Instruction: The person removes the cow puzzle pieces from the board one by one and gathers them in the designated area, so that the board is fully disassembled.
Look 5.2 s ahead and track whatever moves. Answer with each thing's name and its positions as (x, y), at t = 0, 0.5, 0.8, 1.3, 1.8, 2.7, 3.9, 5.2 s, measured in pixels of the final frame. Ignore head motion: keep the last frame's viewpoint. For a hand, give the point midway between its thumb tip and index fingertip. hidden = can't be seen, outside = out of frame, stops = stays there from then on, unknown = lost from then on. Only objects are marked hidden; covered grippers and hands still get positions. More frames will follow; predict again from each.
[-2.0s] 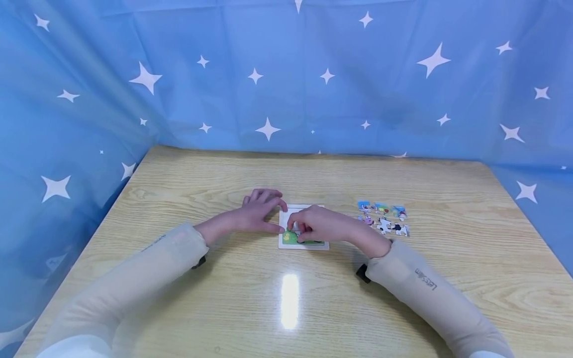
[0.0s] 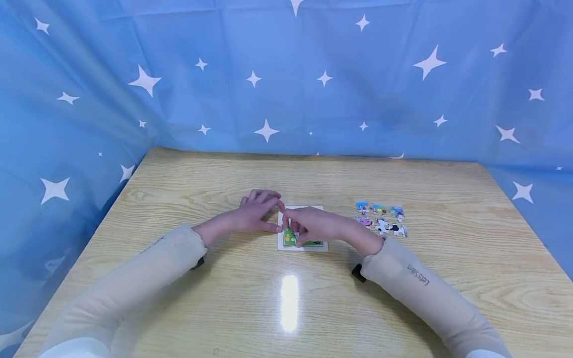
green puzzle piece with yellow chick: (289, 238) (291, 238) (291, 237) (289, 237) (298, 237) (329, 236) (359, 235) (366, 236)
right hand: (296, 238) (298, 238) (299, 238) (298, 236) (309, 235) (341, 232) (368, 230) (375, 231)

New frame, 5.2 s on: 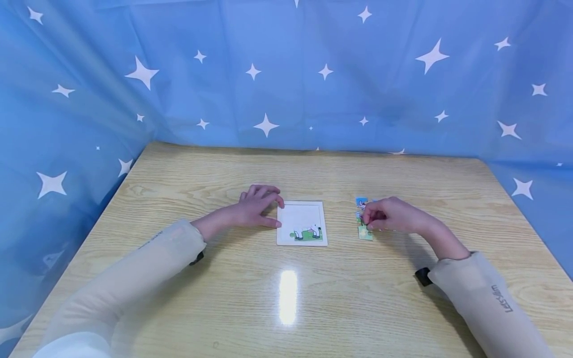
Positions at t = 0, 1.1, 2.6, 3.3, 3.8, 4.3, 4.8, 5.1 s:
right hand: (374, 227) (342, 230) (311, 239) (306, 238) (307, 239) (306, 239) (308, 233) (312, 229)

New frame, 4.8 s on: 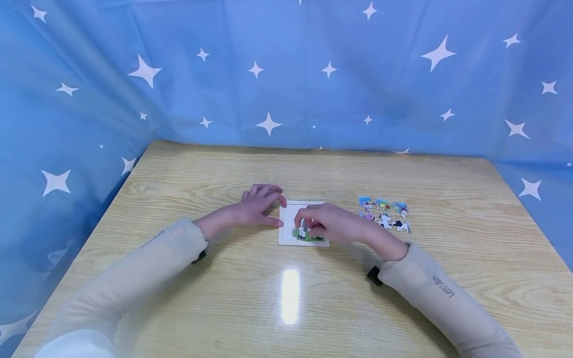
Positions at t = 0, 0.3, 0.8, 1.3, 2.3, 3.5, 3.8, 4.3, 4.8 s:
puzzle piece with cow's front legs: (304, 233) (308, 231) (306, 231) (318, 229) (351, 233) (384, 235) stops
right hand: (310, 232) (315, 229) (314, 227) (326, 227) (359, 229) (393, 231) (397, 232) stops

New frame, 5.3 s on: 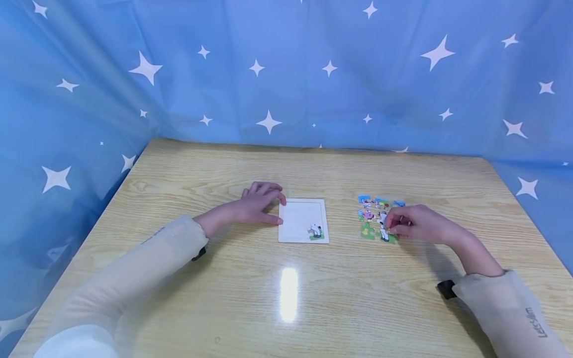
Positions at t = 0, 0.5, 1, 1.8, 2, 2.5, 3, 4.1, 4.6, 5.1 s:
puzzle piece with cow's hind legs: (316, 232) (316, 232) (316, 232) (316, 232) (316, 232) (315, 232) (314, 232) (318, 235) (325, 235) (345, 230)
right hand: (396, 231) (383, 227) (366, 230) (336, 232) (330, 233) (324, 235) (320, 235) (323, 240) (330, 239) (350, 235)

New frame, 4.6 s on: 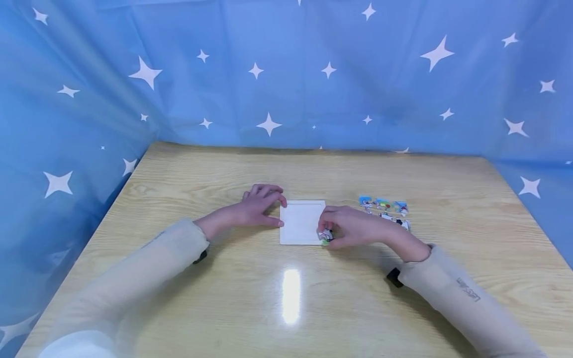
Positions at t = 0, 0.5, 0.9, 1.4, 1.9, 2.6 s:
puzzle piece with cow's hind legs: (326, 237) (346, 231) (365, 229) (386, 231) (400, 233) (412, 241)
right hand: (331, 241) (350, 237) (369, 234) (390, 235) (404, 238) (416, 246)

